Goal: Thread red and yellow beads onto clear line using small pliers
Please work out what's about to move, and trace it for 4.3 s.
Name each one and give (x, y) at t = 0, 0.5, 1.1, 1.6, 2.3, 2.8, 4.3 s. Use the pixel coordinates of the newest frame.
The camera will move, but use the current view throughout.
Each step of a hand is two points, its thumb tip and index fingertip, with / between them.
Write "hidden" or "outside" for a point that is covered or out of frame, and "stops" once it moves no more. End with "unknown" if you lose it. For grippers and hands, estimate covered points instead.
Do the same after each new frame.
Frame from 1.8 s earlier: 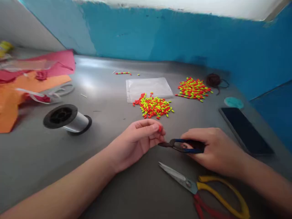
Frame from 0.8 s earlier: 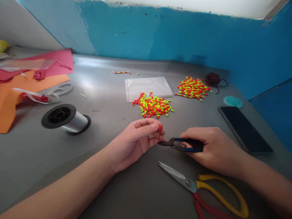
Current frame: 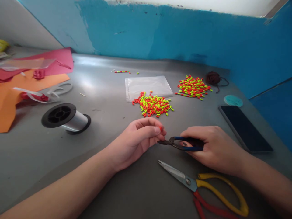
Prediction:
small blue-handled pliers: (180, 143) (180, 143) (181, 142) (181, 141) (187, 136) (196, 132) (185, 143)
red oval bead: (161, 129) (162, 131) hidden hidden hidden (163, 133) (167, 137)
left hand: (164, 129)/(162, 130) (164, 130)/(161, 131) (166, 131)/(163, 133) (167, 131)/(164, 133) (159, 124)/(159, 127) (165, 134)/(162, 135) (171, 137)/(167, 142)
right hand: (182, 144)/(181, 146) (183, 143)/(181, 145) (184, 142)/(182, 145) (183, 141)/(182, 144) (190, 141)/(187, 135) (192, 139)/(189, 134) (179, 147)/(190, 157)

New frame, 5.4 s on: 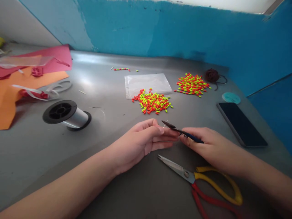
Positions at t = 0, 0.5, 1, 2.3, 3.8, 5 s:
small blue-handled pliers: (183, 132) (182, 131) (183, 131) (189, 119) (179, 137) (178, 141)
red oval bead: hidden hidden hidden hidden (148, 164) (145, 171)
length of clear line: (163, 127) (158, 151) (158, 151) (166, 123) (150, 155) (148, 160)
left hand: (168, 127)/(162, 133) (167, 130)/(166, 133) (164, 128)/(166, 133) (165, 130)/(156, 136) (140, 112)/(143, 114) (141, 110)/(143, 113)
right hand: (177, 139)/(180, 148) (177, 139)/(179, 148) (177, 137)/(177, 146) (179, 127)/(195, 135) (177, 144)/(186, 152) (182, 145)/(189, 152)

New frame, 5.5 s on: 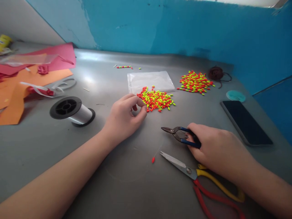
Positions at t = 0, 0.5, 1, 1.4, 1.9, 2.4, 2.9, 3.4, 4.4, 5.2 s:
small blue-handled pliers: (182, 134) (181, 137) (181, 145) (182, 143) (182, 143) (182, 142) (183, 141) (183, 141) (188, 130) (188, 132)
red oval bead: (153, 160) (153, 160) (150, 173) (149, 173) (148, 172) (148, 171) (148, 169) (148, 168) (150, 154) (149, 158)
yellow oval bead: hidden hidden (164, 118) (168, 125) (170, 129) (171, 130) (170, 129) (168, 131) hidden (166, 127)
length of clear line: (156, 154) (157, 153) (152, 153) (153, 155) (153, 155) (153, 154) (152, 154) (153, 153) (151, 144) (150, 151)
left hand: (144, 109)/(145, 112) (144, 109)/(145, 112) (164, 116)/(163, 120) (168, 122)/(168, 127) (172, 126)/(170, 130) (173, 127)/(170, 131) (172, 127)/(170, 131) (173, 128)/(167, 134) (164, 118)/(164, 125) (170, 124)/(168, 133)
right hand: (191, 137)/(195, 141) (191, 141)/(194, 144) (189, 147)/(195, 152) (188, 145)/(194, 152) (187, 145)/(195, 152) (187, 145)/(196, 151) (188, 146)/(195, 151) (186, 145)/(195, 150) (189, 135)/(189, 135) (187, 136)/(194, 142)

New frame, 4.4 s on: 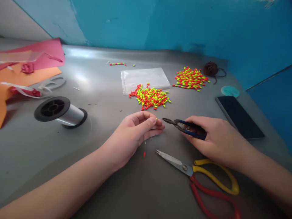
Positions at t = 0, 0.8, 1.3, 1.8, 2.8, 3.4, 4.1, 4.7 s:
small blue-handled pliers: (184, 127) (184, 129) (184, 129) (182, 133) (185, 121) (188, 115) (186, 119) (178, 135)
red oval bead: (145, 154) (144, 158) (146, 152) (153, 156) (154, 143) (158, 138) (158, 134) (154, 162)
yellow oval bead: hidden (161, 125) (161, 125) hidden hidden hidden (159, 130) (154, 156)
length of clear line: (146, 143) (145, 151) hidden hidden (169, 113) (172, 108) (170, 112) (156, 149)
left hand: (159, 116)/(159, 123) (165, 122)/(163, 131) (164, 122)/(163, 130) (168, 125)/(165, 132) (165, 127)/(159, 133) (166, 127)/(159, 133) (143, 111)/(145, 112) (145, 109)/(145, 113)
right hand: (185, 132)/(185, 132) (183, 134)/(190, 139) (180, 134)/(186, 139) (180, 139)/(187, 146) (179, 127)/(190, 136) (179, 125)/(196, 132) (178, 128)/(192, 135) (180, 138)/(188, 146)

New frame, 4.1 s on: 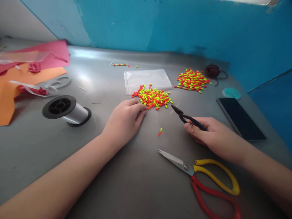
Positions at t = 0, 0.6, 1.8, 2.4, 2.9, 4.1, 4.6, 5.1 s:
small blue-handled pliers: (188, 120) (180, 135) (178, 137) (179, 137) (179, 137) (180, 136) (180, 137) (180, 138)
red oval bead: (159, 134) (155, 161) (151, 169) (151, 168) (151, 168) (150, 165) stops
yellow oval bead: (161, 130) (155, 155) (153, 163) (152, 162) (152, 162) (152, 159) stops
length of clear line: (172, 112) (158, 149) (154, 155) (153, 154) (153, 154) (153, 152) stops
left hand: (145, 111)/(147, 112) (147, 109)/(147, 113) (167, 121)/(165, 119) (168, 121)/(165, 119) (167, 121)/(165, 120) (168, 123)/(161, 121) stops
right hand: (180, 128)/(193, 135) (181, 138)/(189, 146) (181, 141)/(190, 148) (181, 140)/(191, 148) (181, 141)/(190, 148) (181, 141)/(190, 148) (179, 145)/(184, 148) (183, 144)/(187, 149)

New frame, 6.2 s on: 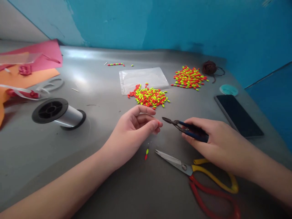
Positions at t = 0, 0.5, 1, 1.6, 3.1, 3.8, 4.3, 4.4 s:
small blue-handled pliers: (185, 127) (180, 132) (180, 130) (181, 125) (183, 119) (182, 122) stops
red oval bead: (146, 157) (145, 161) (146, 161) (147, 155) (150, 137) (153, 133) stops
yellow oval bead: (147, 151) (146, 155) (147, 155) (149, 150) (154, 132) (155, 130) stops
length of clear line: (149, 144) (148, 147) hidden hidden (164, 114) stops
left hand: (161, 119)/(155, 116) (163, 125)/(158, 118) (164, 123)/(160, 132) (163, 123)/(158, 132) (161, 123)/(154, 131) (136, 114)/(145, 106) (138, 113)/(145, 106) (138, 112)/(145, 108)
right hand: (183, 134)/(183, 133) (179, 138)/(184, 144) (179, 138)/(183, 143) (175, 132)/(183, 139) (175, 129)/(192, 137) (176, 129)/(190, 138) (176, 128)/(191, 138) (177, 126)/(190, 138)

